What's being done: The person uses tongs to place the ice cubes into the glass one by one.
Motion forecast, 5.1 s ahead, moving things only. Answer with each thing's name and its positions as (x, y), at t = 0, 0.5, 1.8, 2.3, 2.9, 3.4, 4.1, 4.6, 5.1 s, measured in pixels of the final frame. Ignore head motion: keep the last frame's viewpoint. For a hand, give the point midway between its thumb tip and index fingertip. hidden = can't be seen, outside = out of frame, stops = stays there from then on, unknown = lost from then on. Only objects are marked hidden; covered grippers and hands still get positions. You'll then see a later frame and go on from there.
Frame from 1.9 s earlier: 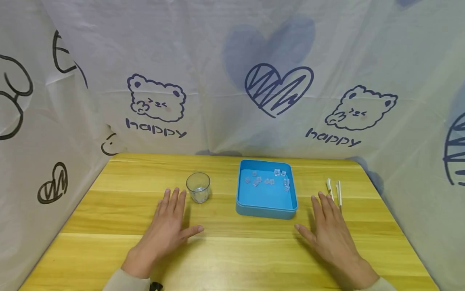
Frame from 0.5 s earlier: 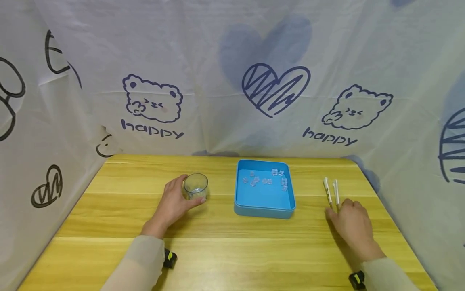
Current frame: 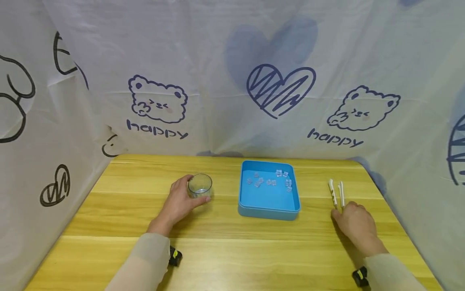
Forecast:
clear drinking glass: (201, 188) (200, 188) (208, 198) (218, 208) (230, 218) (236, 223) stops
left hand: (201, 184) (202, 183) (210, 193) (219, 203) (231, 213) (237, 217) stops

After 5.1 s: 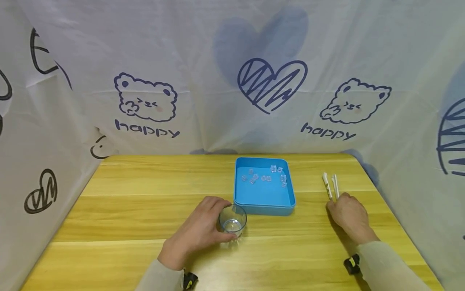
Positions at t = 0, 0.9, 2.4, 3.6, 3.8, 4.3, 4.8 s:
white tongs: (332, 188) (333, 188) (318, 175) (287, 173) (283, 175) (273, 182) (267, 183)
right hand: (329, 202) (334, 202) (324, 185) (297, 181) (292, 181) (283, 185) (276, 186)

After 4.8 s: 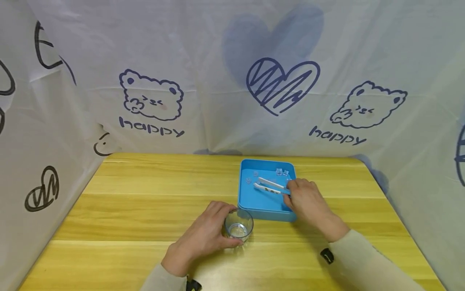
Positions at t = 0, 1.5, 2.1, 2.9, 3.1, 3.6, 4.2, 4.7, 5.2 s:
white tongs: (273, 187) (273, 189) (274, 190) (278, 190) (280, 191) (276, 202) (264, 223) stops
clear ice cube: (256, 184) (257, 184) (259, 184) (261, 182) (261, 183) (253, 192) (239, 217) stops
right hand: (283, 190) (282, 193) (283, 194) (289, 195) (291, 196) (288, 208) (277, 223) stops

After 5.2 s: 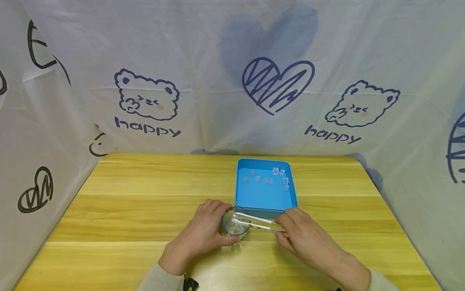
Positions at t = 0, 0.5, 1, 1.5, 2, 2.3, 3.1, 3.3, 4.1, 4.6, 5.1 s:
white tongs: (259, 222) (260, 222) (260, 222) (259, 222) (264, 214) (270, 200) (273, 182) (274, 181) (281, 178) (283, 182) (281, 186)
clear ice cube: (235, 217) (235, 229) (235, 229) (235, 229) (235, 229) (235, 229) hidden hidden hidden hidden hidden
right hand: (271, 222) (271, 222) (271, 222) (270, 223) (276, 215) (281, 203) (283, 187) (283, 186) (290, 184) (292, 188) (291, 191)

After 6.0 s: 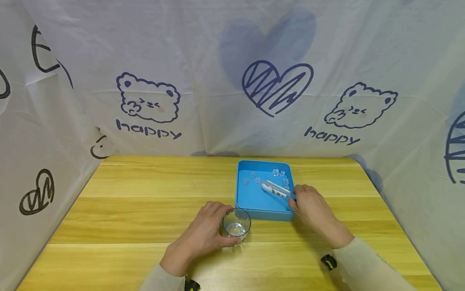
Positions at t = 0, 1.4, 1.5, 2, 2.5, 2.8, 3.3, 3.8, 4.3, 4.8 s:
white tongs: (279, 191) (279, 190) (279, 190) (281, 189) (279, 192) (276, 200) (264, 217) (261, 222) stops
clear ice cube: (266, 184) (266, 183) (266, 183) (266, 181) (261, 181) (254, 188) (239, 208) (236, 214) stops
right hand: (289, 195) (288, 194) (288, 194) (290, 195) (289, 198) (286, 206) (276, 221) (272, 225) stops

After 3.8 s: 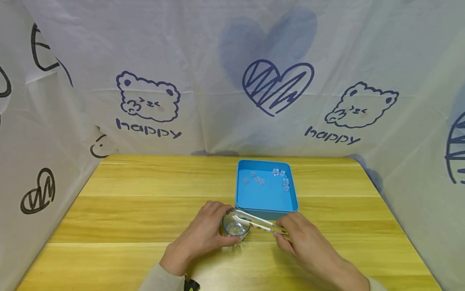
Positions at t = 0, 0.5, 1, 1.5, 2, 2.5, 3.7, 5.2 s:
white tongs: (261, 222) (261, 223) (261, 223) (261, 223) (261, 223) (262, 223) (275, 185) (275, 186)
clear ice cube: (236, 213) (236, 215) (236, 215) (236, 229) (236, 229) (236, 229) hidden hidden
right hand: (272, 225) (272, 227) (272, 226) (273, 227) (273, 227) (273, 227) (285, 193) (284, 190)

